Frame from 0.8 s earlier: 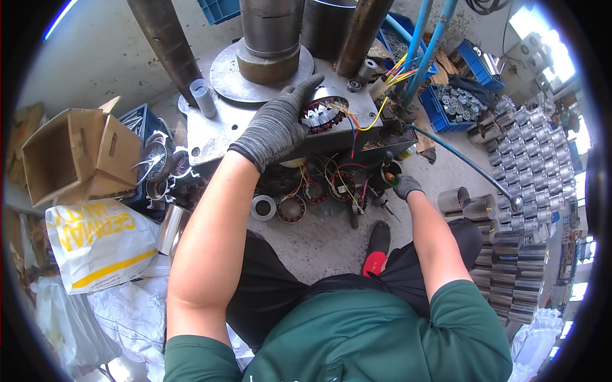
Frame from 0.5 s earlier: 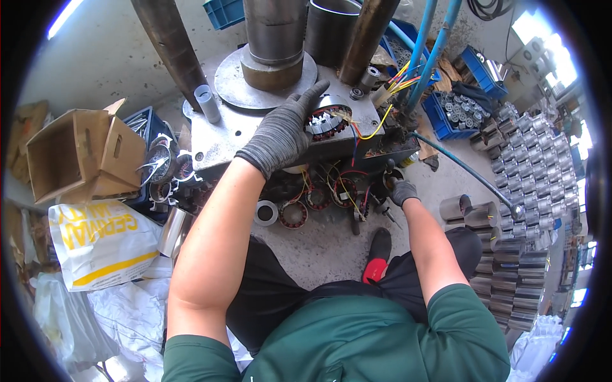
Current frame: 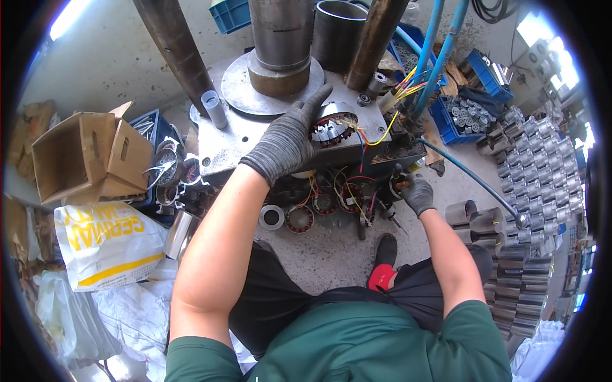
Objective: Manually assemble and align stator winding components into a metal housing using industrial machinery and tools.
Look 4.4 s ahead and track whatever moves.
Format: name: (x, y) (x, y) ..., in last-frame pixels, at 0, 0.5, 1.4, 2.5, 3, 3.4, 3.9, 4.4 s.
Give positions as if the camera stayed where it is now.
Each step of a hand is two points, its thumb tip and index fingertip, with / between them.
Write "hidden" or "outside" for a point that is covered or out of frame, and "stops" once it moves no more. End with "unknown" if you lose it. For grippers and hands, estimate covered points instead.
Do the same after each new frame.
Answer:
stator with red windings and colored wires: (332, 125) (329, 123) (355, 123) (338, 118) (340, 116) (341, 118) (346, 119) (355, 116)
long flat metal file with black handle: hidden hidden hidden (370, 189) (368, 191) (368, 188) (378, 184) (383, 182)
small orange-handled tool: (404, 184) (412, 173) hidden hidden hidden hidden hidden hidden
left hand: (328, 145)/(326, 90) (324, 141)/(322, 92) (347, 136)/(353, 89) (329, 134)/(320, 101) (319, 134)/(318, 109) (323, 134)/(317, 111) (327, 134)/(324, 114) (333, 131)/(331, 111)
right hand: (403, 186)/(405, 180) (418, 176)/(420, 167) (405, 178)/(401, 181) (376, 211)/(374, 181) (364, 204)/(364, 177) (365, 198)/(363, 172) (364, 179)/(363, 162) (383, 199)/(379, 172)

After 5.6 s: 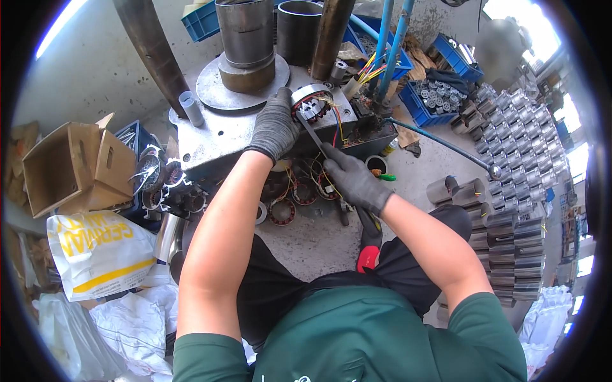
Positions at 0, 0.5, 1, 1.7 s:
long flat metal file with black handle: (337, 164) (338, 164) (335, 161) (355, 167)
right hand: (327, 162)/(325, 143) (334, 168)/(333, 148) (325, 158)/(323, 138) (356, 184)/(349, 159)

